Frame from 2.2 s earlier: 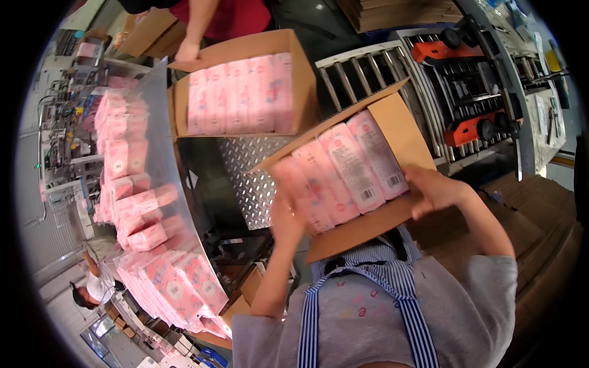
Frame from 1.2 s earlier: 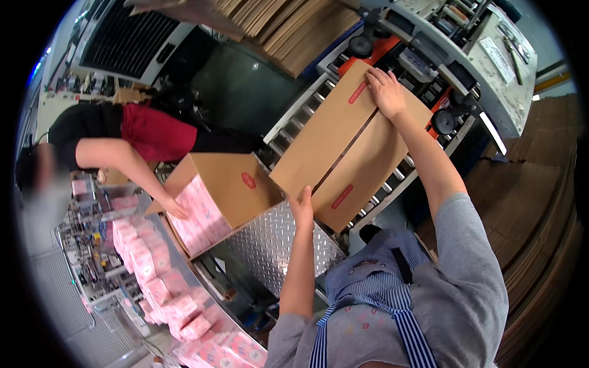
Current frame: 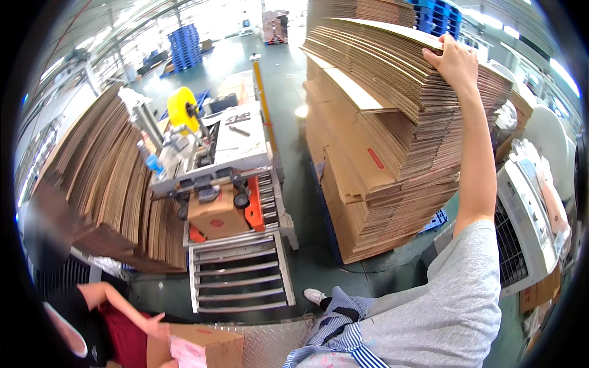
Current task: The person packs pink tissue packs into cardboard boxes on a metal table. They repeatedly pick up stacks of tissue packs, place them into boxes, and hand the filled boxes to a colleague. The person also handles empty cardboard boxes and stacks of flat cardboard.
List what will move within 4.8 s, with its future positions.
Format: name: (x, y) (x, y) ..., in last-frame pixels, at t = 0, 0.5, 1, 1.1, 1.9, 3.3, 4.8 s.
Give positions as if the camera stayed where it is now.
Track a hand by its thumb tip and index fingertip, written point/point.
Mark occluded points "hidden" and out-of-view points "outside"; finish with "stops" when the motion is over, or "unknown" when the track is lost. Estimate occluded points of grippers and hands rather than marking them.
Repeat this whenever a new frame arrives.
brown cardboard box: (396, 30) (345, 242) outside outside (276, 361) (262, 359) outside
left hand: (298, 339)/(298, 340) (285, 337)/(275, 334) outside outside outside outside unknown

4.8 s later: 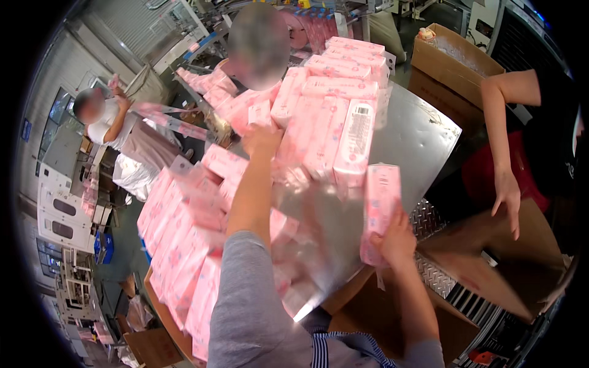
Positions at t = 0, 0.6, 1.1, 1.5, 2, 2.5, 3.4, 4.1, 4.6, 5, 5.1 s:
brown cardboard box: (396, 317) (396, 317) (396, 317) (396, 317) (396, 317) (396, 317) (396, 317) (409, 308) (376, 348) (395, 326) (395, 326)
row of five pink tissue packs: (327, 143) (345, 153) (368, 162) (412, 296) (417, 340) (408, 323) (394, 310) (387, 322) stops
clear plastic bag: hidden hidden hidden hidden hidden hidden hidden (257, 307) (242, 334) (404, 337) (399, 336)
left hand: (279, 135)/(250, 128) (301, 175)/(286, 152) (307, 152)/(313, 163) (280, 206)/(291, 208) (376, 287)/(371, 294) (386, 289)/(396, 283) (392, 336)/(387, 330) (256, 325)/(254, 320) (239, 362)/(240, 358) outside/(384, 356) (324, 350)/(325, 340)
right hand: (373, 235)/(402, 198) (412, 169)/(418, 162) (436, 184)/(429, 187) (494, 331)/(490, 301) (456, 335)/(450, 332) (427, 309)/(433, 296) (395, 334)/(414, 325) (407, 324)/(406, 317) (363, 357)/(362, 350) (420, 339)/(425, 333) (419, 336)/(426, 327)

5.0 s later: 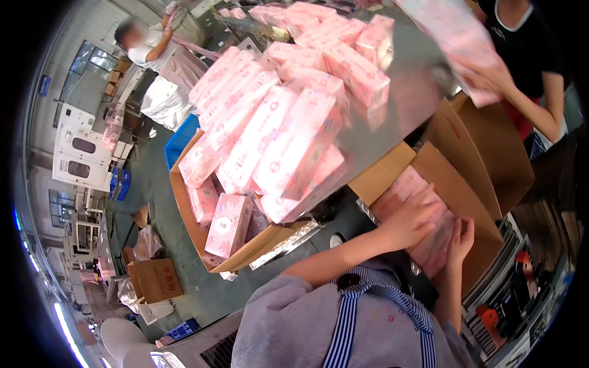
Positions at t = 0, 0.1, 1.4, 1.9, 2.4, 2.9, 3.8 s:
brown cardboard box: (428, 216) (428, 216) (428, 216) (428, 216) (428, 216) (428, 216) (415, 227)
stack of three pink tissue packs: (290, 147) (290, 147) (420, 220) (408, 208) stops
pair of pink tissue packs: hidden hidden hidden (311, 87) (350, 113) (371, 114) (439, 256)
left hand: (424, 220)/(432, 195) (378, 176)/(381, 154) (405, 197)/(403, 190) (317, 98)/(315, 95) (321, 64)/(316, 63) (352, 107)/(347, 110) (434, 260)/(452, 242)
right hand: (454, 224)/(457, 217) (448, 232)/(455, 223) (434, 245)/(435, 240) (376, 160)/(379, 144) (368, 148)/(377, 115) (390, 109)/(394, 107) (450, 288)/(464, 286)

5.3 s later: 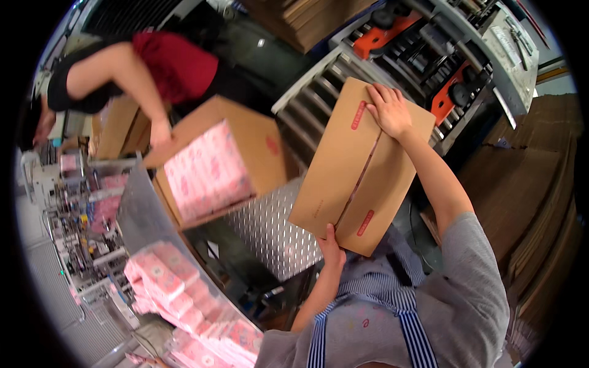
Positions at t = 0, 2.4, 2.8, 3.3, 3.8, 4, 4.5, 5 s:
brown cardboard box: hidden (411, 360) (297, 290) (283, 299) (295, 263) (293, 279) (288, 253) (270, 285)
left hand: (331, 224)/(323, 217) (320, 308)/(284, 305) (250, 295)/(247, 290) (206, 283)/(204, 281) (282, 291)/(272, 270) (294, 295)/(284, 287) (228, 279)/(219, 272) (223, 306)/(231, 289)

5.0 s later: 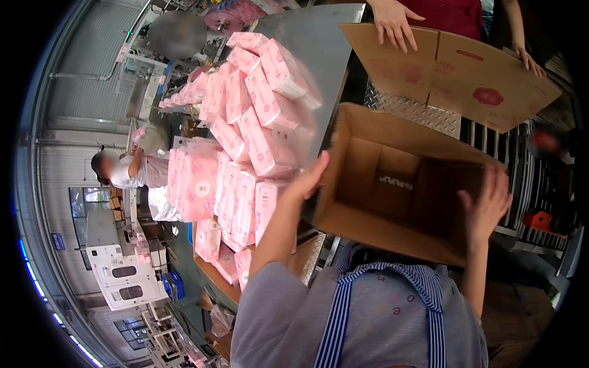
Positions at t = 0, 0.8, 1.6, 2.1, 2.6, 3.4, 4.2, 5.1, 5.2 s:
brown cardboard box: (410, 184) (393, 184) (393, 184) (393, 184) (393, 184) (393, 184) (393, 184) (386, 191) (377, 188)
pair of pink tissue packs: (271, 124) (258, 121) (269, 128) (367, 173) stops
stack of three pink tissue packs: hidden (234, 96) (234, 96) (234, 96) (257, 99) (258, 108) (423, 186) (398, 185) (398, 185)
left hand: (337, 155)/(344, 153) (287, 153)/(268, 142) (266, 146)/(267, 129) (360, 195)/(360, 185) (241, 90)/(234, 96) (236, 93)/(254, 100) (396, 212)/(396, 198) (287, 255)/(276, 247) (293, 247)/(283, 241)
right hand: (471, 201)/(489, 175) (389, 152)/(390, 133) (298, 134)/(305, 122) (380, 191)/(391, 173) (298, 113)/(307, 108) (299, 111)/(312, 112) (424, 205)/(436, 186) (358, 189)/(358, 185) (351, 193)/(352, 189)

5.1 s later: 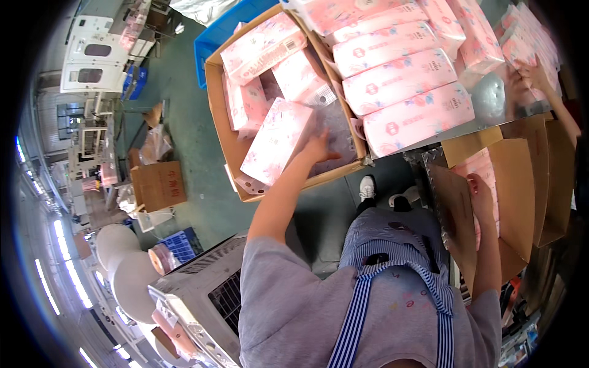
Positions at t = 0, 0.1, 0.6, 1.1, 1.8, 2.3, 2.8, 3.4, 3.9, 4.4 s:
clear plastic bag: (333, 136) (336, 135) (321, 135) (494, 216) (495, 208) hidden hidden hidden hidden hidden
stack of three pink tissue packs: (400, 83) (400, 83) (400, 83) (400, 83) (401, 88) (434, 65) (490, 205) (463, 186) (486, 174) (486, 174)
pink tissue pack: hidden hidden hidden hidden hidden hidden hidden (480, 46) outside (489, 36)
left hand: (334, 153)/(325, 132) (345, 150)/(335, 132) (319, 130)/(320, 130) (490, 214)/(506, 190) (396, 50)/(379, 35) (365, 15)/(370, 26) (470, 178)/(472, 154) (485, 142)/(492, 136) outside (478, 4)/outside
right hand: (473, 183)/(472, 179) (473, 183)/(471, 179) (448, 178)/(447, 169) (503, 216)/(505, 208) (426, 128)/(424, 125) (468, 142)/(506, 122) (499, 233)/(507, 224) (474, 219)/(469, 222) (494, 189)/(501, 184) (475, 35)/(482, 31)

